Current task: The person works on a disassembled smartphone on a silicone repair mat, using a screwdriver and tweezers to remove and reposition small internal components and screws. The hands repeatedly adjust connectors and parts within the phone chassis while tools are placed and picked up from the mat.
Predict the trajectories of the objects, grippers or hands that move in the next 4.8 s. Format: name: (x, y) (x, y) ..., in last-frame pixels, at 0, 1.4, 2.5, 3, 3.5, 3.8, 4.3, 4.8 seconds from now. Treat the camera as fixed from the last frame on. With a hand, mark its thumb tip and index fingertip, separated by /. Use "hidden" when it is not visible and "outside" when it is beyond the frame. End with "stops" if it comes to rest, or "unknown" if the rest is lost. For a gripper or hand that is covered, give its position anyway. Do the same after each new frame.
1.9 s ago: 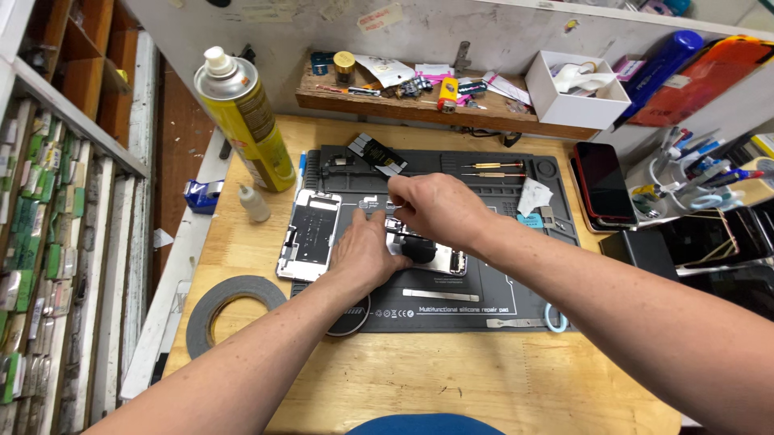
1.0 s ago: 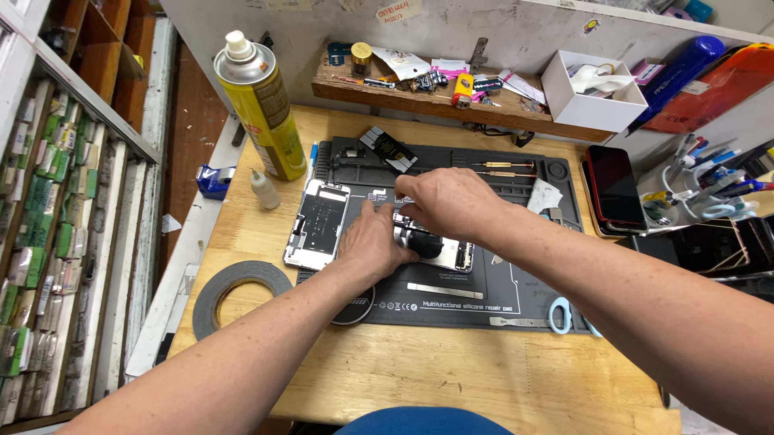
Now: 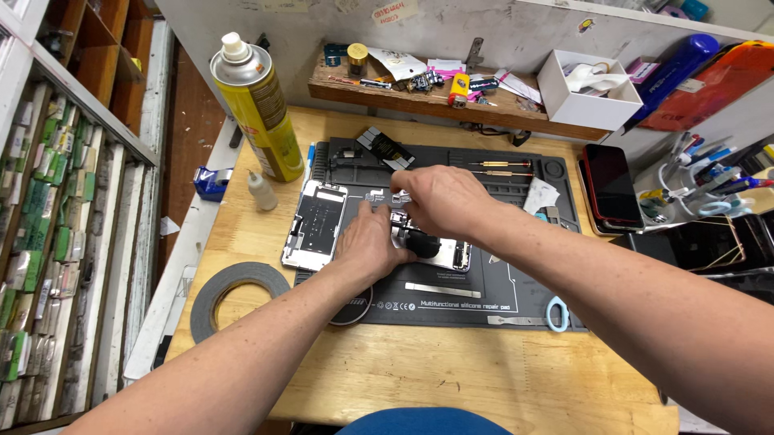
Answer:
open smartphone chassis: (422, 244) (445, 250) (427, 245) stops
gold precision screwdriver: hidden (484, 214) (487, 163) (490, 164) (476, 187) (467, 194) (462, 197) (461, 199)
left hand: (415, 264)/(387, 218) (443, 234)/(440, 242) (409, 218)/(406, 231) (411, 215)/(408, 228) (426, 221)/(416, 209) (422, 220)/(413, 216) (419, 223)/(410, 225) (418, 225)/(409, 226)
right hand: (410, 207)/(402, 190) (477, 214)/(478, 213) (482, 162)/(501, 148) (484, 159)/(507, 146) (471, 178)/(491, 169) (464, 183)/(483, 172) (458, 188)/(478, 174) (457, 192)/(478, 175)

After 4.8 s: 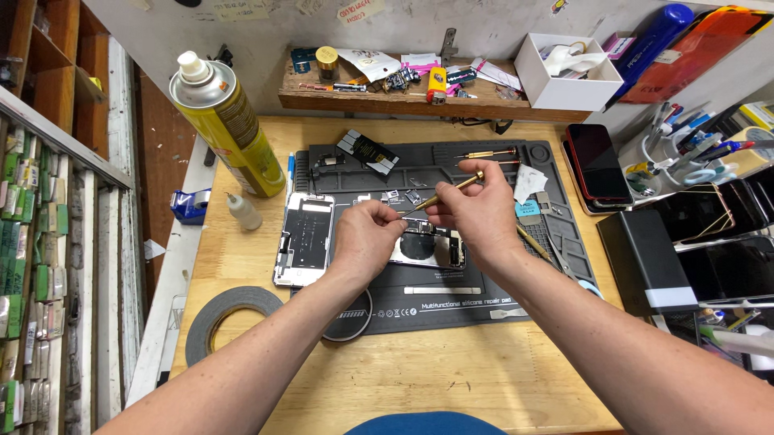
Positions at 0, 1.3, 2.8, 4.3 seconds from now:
gold precision screwdriver: (445, 193) (425, 192) (423, 193) (404, 202)
left hand: (405, 223)/(396, 225) (402, 261)/(368, 207) (405, 269)/(370, 221) (396, 271)/(376, 210)
right hand: (440, 187)/(459, 166) (420, 191)/(430, 161) (419, 191)/(431, 162) (407, 196)/(390, 184)

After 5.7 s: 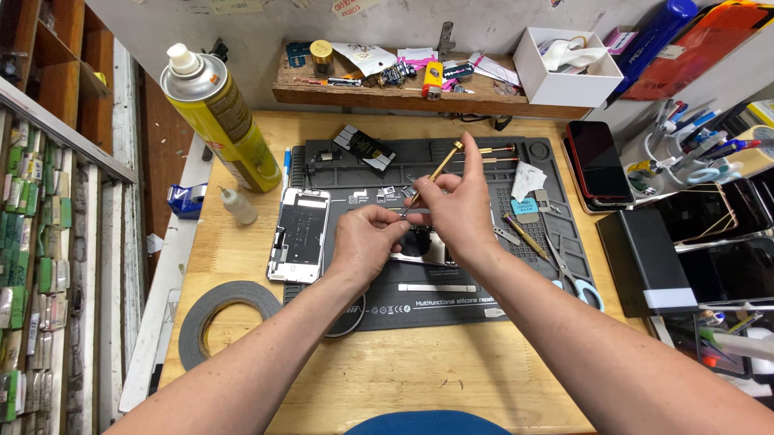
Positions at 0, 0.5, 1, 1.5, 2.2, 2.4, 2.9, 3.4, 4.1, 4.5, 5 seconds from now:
gold precision screwdriver: (434, 175) (430, 175) (429, 175) (432, 172) (429, 182) (426, 182) (425, 183) (422, 183) (402, 187) (396, 194) (395, 192)
left hand: (407, 225)/(402, 224) (406, 225)/(403, 226) (406, 224)/(402, 224) (405, 231)/(380, 207) (394, 269)/(375, 224) stops
right hand: (419, 181)/(466, 136) (415, 185)/(457, 133) (415, 183)/(456, 134) (418, 183)/(460, 136) (419, 183)/(424, 177) (417, 183)/(422, 179) (414, 184)/(420, 179) (410, 186)/(418, 181) (393, 197)/(401, 173) (395, 196)/(400, 180) (402, 183)/(389, 174)

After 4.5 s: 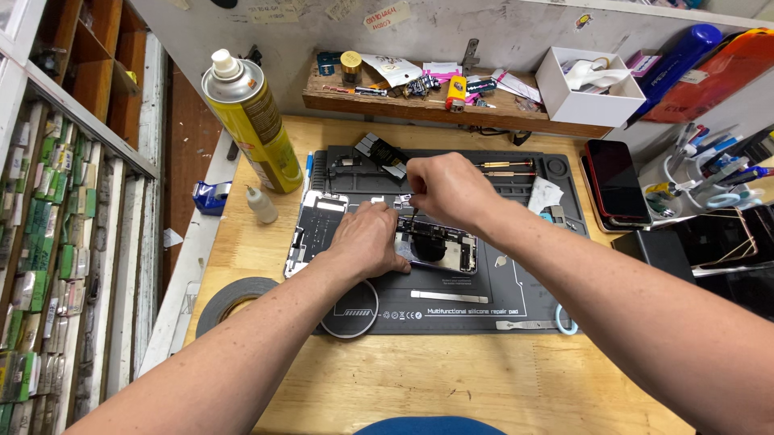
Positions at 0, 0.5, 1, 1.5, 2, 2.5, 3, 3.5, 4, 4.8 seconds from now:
gold precision screwdriver: (416, 201) (415, 199) (422, 198) (427, 196) (428, 197) (428, 199) (424, 201) (419, 205) (421, 204) (432, 207)
left hand: (406, 274)/(390, 233) (406, 274)/(391, 230) (407, 275)/(409, 224) (407, 275)/(407, 226) (406, 275)/(406, 227) (407, 275)/(407, 227) (406, 275)/(403, 221) (406, 276)/(394, 224) (412, 230)/(402, 211) (404, 221)/(397, 224)
right hand: (415, 203)/(420, 188) (422, 190)/(410, 181) (417, 197)/(417, 174) (426, 193)/(428, 172) (426, 195)/(427, 173) (426, 195)/(427, 176) (422, 197)/(424, 181) (418, 206)/(424, 196) (422, 203)/(425, 182) (436, 198)/(447, 187)

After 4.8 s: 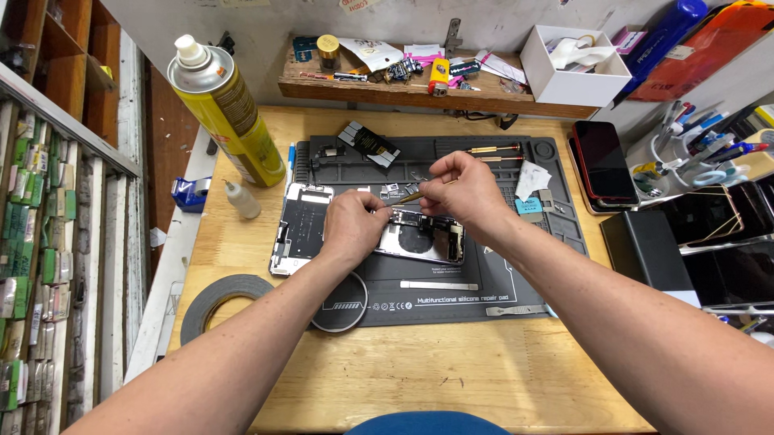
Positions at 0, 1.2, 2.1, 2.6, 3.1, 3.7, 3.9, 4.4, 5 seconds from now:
gold precision screwdriver: (417, 195) (423, 173) (422, 174) (422, 174) (429, 169) (431, 168) (439, 163) (450, 163) (449, 163)
left hand: (390, 211)/(382, 214) (387, 220)/(384, 225) (388, 220)/(384, 226) (387, 221)/(384, 224) (399, 260)/(385, 199) (395, 261)/(388, 209) (394, 265)/(384, 211) (413, 281)/(389, 220) (372, 208)/(389, 212)
right hand: (420, 185)/(431, 174) (407, 178)/(452, 142) (408, 177)/(449, 139) (409, 179)/(451, 141) (418, 176)/(455, 131) (420, 177)/(456, 128) (427, 171)/(467, 124) (438, 173)/(478, 123) (437, 173)/(477, 123)

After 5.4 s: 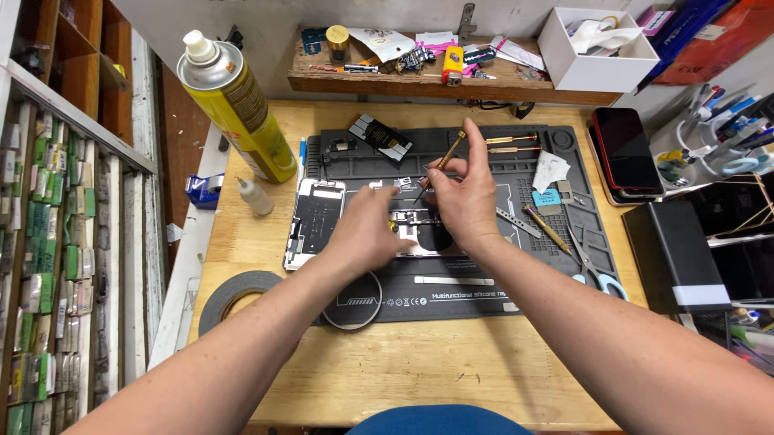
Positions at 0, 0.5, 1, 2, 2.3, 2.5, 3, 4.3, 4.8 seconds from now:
gold precision screwdriver: (444, 161) (439, 162) (438, 163) (421, 165) (414, 173) (416, 174) (417, 172) (432, 184) (432, 185)
left hand: (411, 244)/(392, 190) (409, 257)/(397, 197) (408, 256)/(395, 202) (408, 257)/(395, 202) (410, 257)/(396, 202) (409, 258)/(396, 202) (408, 259)/(395, 203) (411, 204)/(403, 199) (411, 207)/(404, 203)
right hand: (431, 173)/(468, 120) (429, 173)/(463, 121) (428, 174)/(460, 120) (415, 181)/(424, 127) (407, 165)/(410, 139) (409, 165)/(421, 145) (411, 164)/(419, 142) (427, 183)/(432, 170) (430, 178)/(434, 171)

